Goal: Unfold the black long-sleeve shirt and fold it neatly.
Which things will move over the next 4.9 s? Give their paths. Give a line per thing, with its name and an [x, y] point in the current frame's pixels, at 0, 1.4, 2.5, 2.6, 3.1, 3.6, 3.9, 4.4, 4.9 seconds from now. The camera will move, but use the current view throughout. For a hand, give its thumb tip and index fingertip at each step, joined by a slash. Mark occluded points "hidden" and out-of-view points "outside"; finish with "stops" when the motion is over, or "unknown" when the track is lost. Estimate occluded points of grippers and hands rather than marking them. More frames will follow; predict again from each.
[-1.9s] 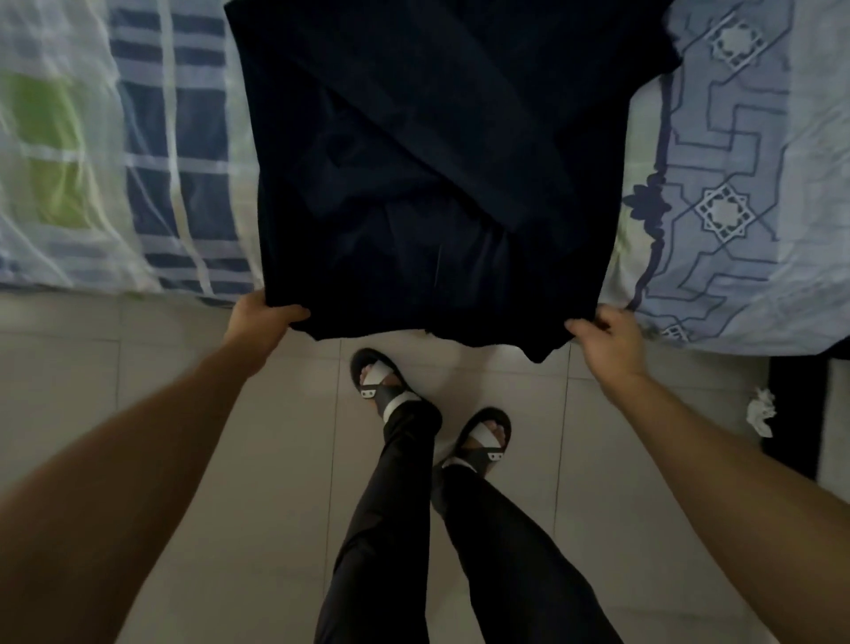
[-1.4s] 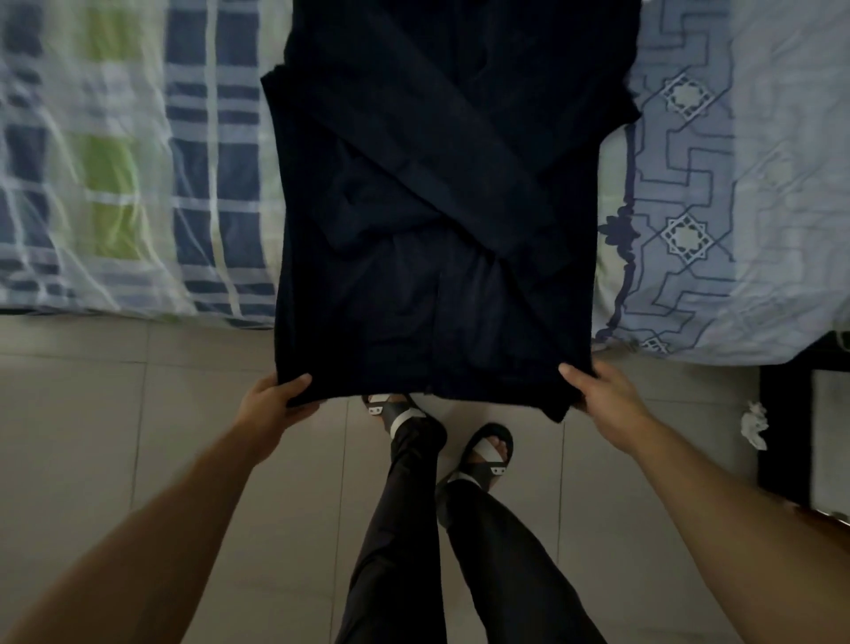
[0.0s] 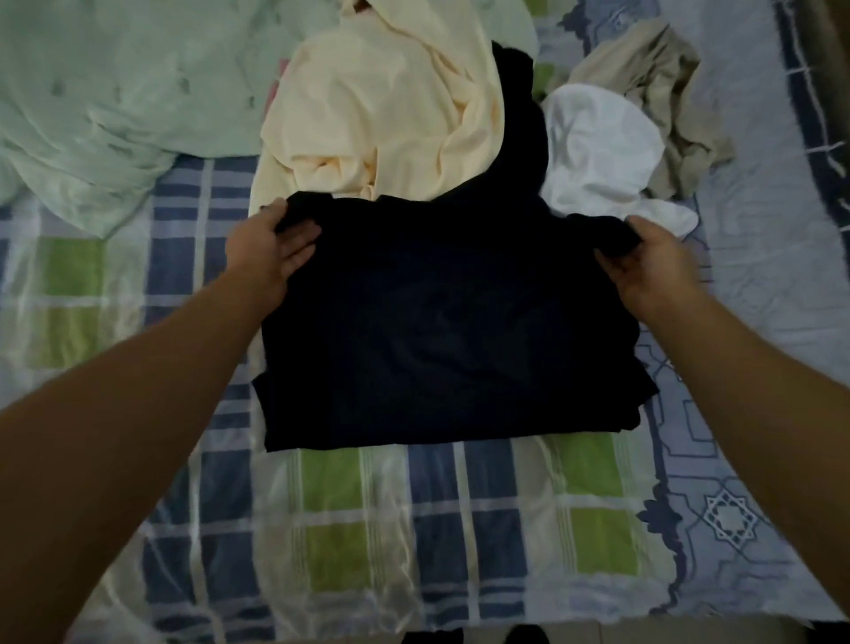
black long-sleeve shirt: [449, 325] [452, 320] [441, 320] [442, 320] [438, 313] [440, 310] [467, 337] [494, 377] [534, 384]
left hand: [286, 205]/[295, 209] [581, 427]/[580, 372] [578, 426]/[581, 371] [579, 423]/[581, 370] [586, 433]/[581, 370] [563, 414]/[579, 366] [594, 451]/[618, 410] [631, 502]/[635, 433] [655, 504]/[657, 431]
right hand: [623, 219]/[612, 221] [559, 199]/[541, 201] [552, 264]/[550, 246] [558, 229]/[564, 225] [586, 260]/[577, 237] [607, 292]/[607, 312] [615, 321]/[613, 314] [626, 322]/[637, 319] [646, 282]/[651, 267]

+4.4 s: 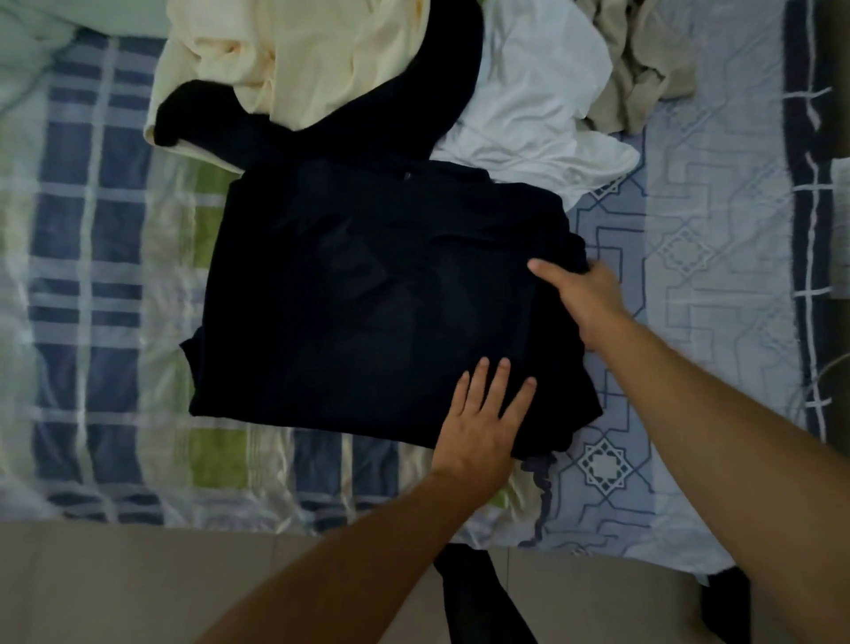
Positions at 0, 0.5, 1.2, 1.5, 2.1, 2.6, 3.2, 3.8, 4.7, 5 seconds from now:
black long-sleeve shirt: [392, 305] [410, 310] [283, 322] [277, 305] [305, 306] [313, 306] [307, 294] [311, 296] outside outside
left hand: [510, 442]/[523, 375] [496, 435]/[508, 364] [242, 395]/[246, 394] [198, 352]/[155, 344] [251, 309]/[242, 263] [279, 260]/[273, 211] [261, 335]/[229, 292] [261, 378]/[255, 346] outside outside
right hand: [529, 260]/[549, 261] [539, 211]/[555, 198] [245, 228]/[273, 213] [284, 317]/[294, 280] [302, 242]/[298, 191] [327, 237]/[327, 186] [331, 397]/[344, 349] [330, 213]/[374, 209] outside outside/[58, 283]

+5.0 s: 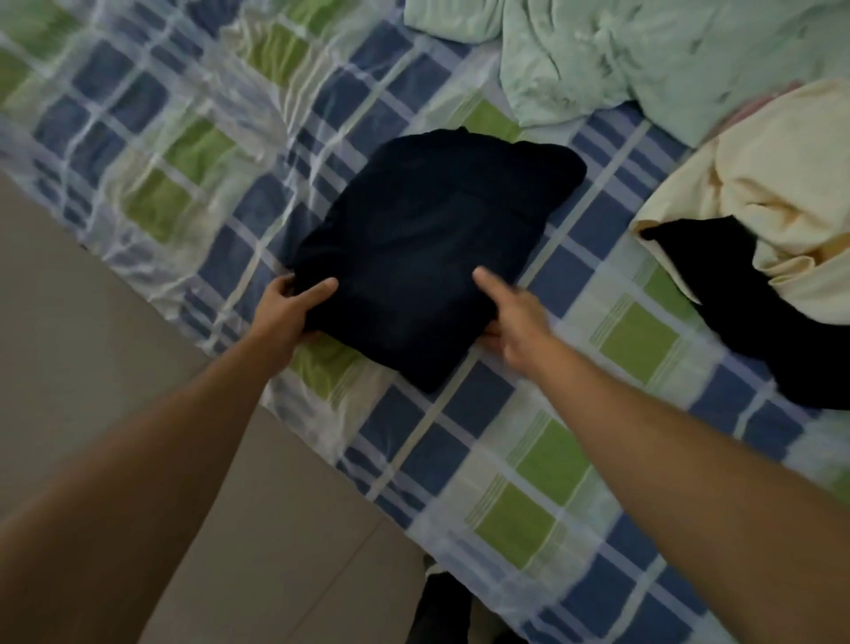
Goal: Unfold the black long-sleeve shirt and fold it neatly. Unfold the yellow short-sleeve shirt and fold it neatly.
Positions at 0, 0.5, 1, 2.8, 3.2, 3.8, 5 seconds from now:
black long-sleeve shirt: [425, 250] [422, 255] [404, 236] stops
yellow short-sleeve shirt with pink collar: [764, 193] [764, 193] [764, 193] outside outside [779, 626] outside
left hand: [335, 279]/[315, 277] [325, 295]/[285, 284] [570, 348]/[591, 323] unknown
right hand: [468, 275]/[476, 286] [423, 331]/[450, 323] [688, 462]/[690, 452] outside unknown

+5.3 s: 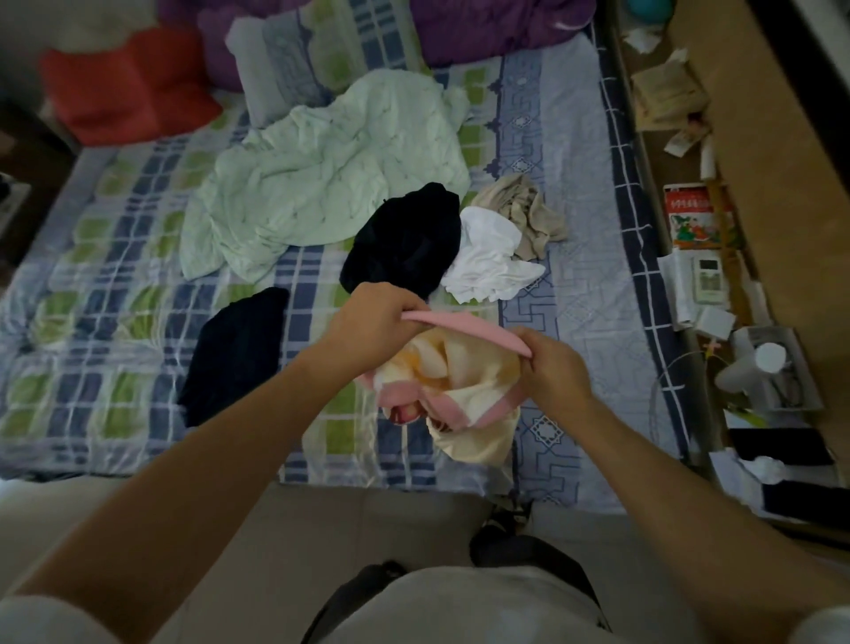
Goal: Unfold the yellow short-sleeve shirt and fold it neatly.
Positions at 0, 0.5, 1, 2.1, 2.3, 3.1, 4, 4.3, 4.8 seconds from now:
yellow short-sleeve shirt with pink collar: [452, 385] [396, 435] [287, 590] outside outside outside [369, 372] [392, 359] [408, 360]
left hand: [429, 318]/[427, 317] [269, 366]/[283, 357] [122, 451]/[163, 437] outside outside [230, 568]/[208, 529] [322, 305]/[317, 302] [339, 299]/[339, 299] [366, 265]/[363, 271]
right hand: [520, 351]/[505, 336] [520, 401]/[516, 378] [540, 576]/[491, 526] outside outside [482, 564]/[501, 564] [444, 317]/[452, 324] [460, 293]/[462, 290] [463, 271]/[465, 279]

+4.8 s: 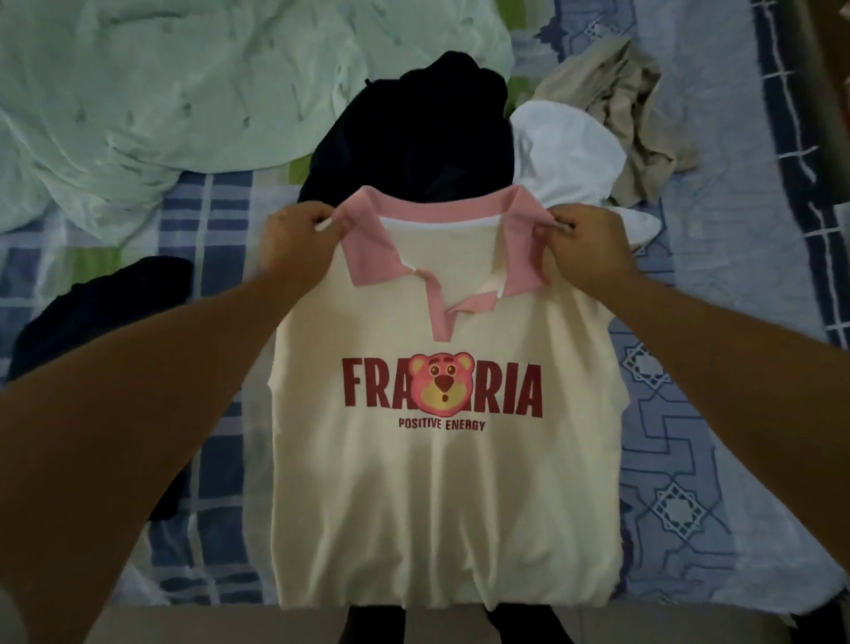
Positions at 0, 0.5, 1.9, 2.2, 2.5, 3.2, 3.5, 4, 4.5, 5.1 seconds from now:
yellow short-sleeve shirt with pink collar: [444, 405] [440, 402] [449, 396] [451, 395] [443, 396] [446, 398] [437, 397] [442, 399] [433, 408] [413, 406]
left hand: [349, 216]/[342, 228] [352, 261]/[335, 267] [566, 314]/[544, 253] [570, 311]/[543, 254] [571, 317]/[555, 263] [506, 293]/[533, 303] [534, 358]/[526, 354] [529, 399]/[530, 407] [286, 303]/[286, 306] [312, 290]/[309, 286]
right hand: [544, 231]/[546, 246] [524, 277]/[541, 273] [719, 306]/[713, 305] [696, 332]/[696, 329] [688, 358]/[691, 363] [563, 386]/[563, 363] [561, 346]/[565, 303] [556, 360]/[559, 321] [393, 339]/[386, 317] [354, 294]/[359, 275]

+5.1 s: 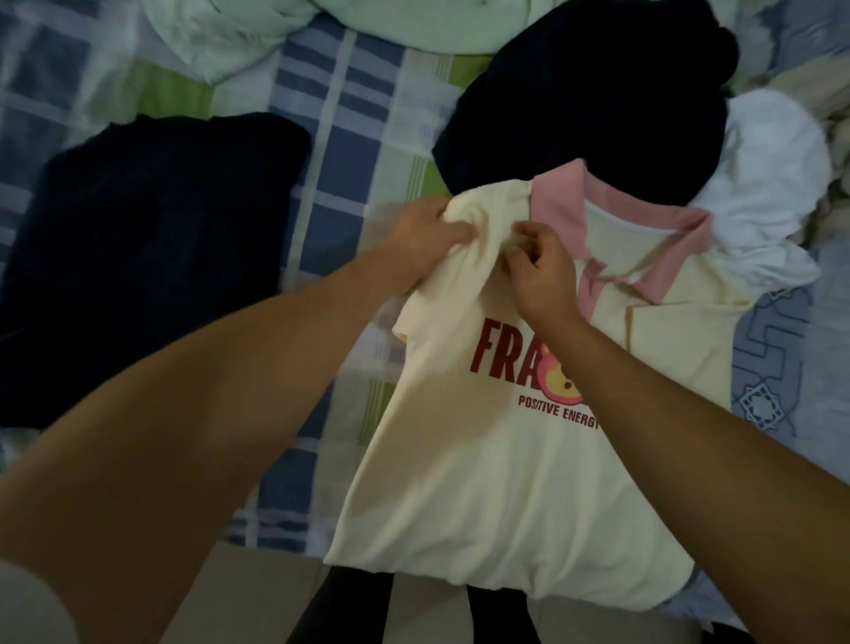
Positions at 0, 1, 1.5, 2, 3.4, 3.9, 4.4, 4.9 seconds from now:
yellow short-sleeve shirt with pink collar: [558, 396] [546, 390] [549, 387] [565, 391] [557, 391] [570, 401] [559, 396] [574, 407]
left hand: [475, 228]/[467, 222] [339, 235]/[327, 231] [338, 202]/[333, 192] [453, 328]/[453, 297] [431, 378]/[447, 320] [441, 395]/[458, 350] [453, 384]/[456, 364] [407, 438]/[390, 388]
right hand: [513, 248]/[517, 227] [449, 229]/[449, 198] [447, 204]/[427, 217] [488, 243]/[485, 248] [507, 247]/[507, 212] [534, 357]/[539, 337] [527, 283]/[541, 281] [610, 480]/[616, 492]

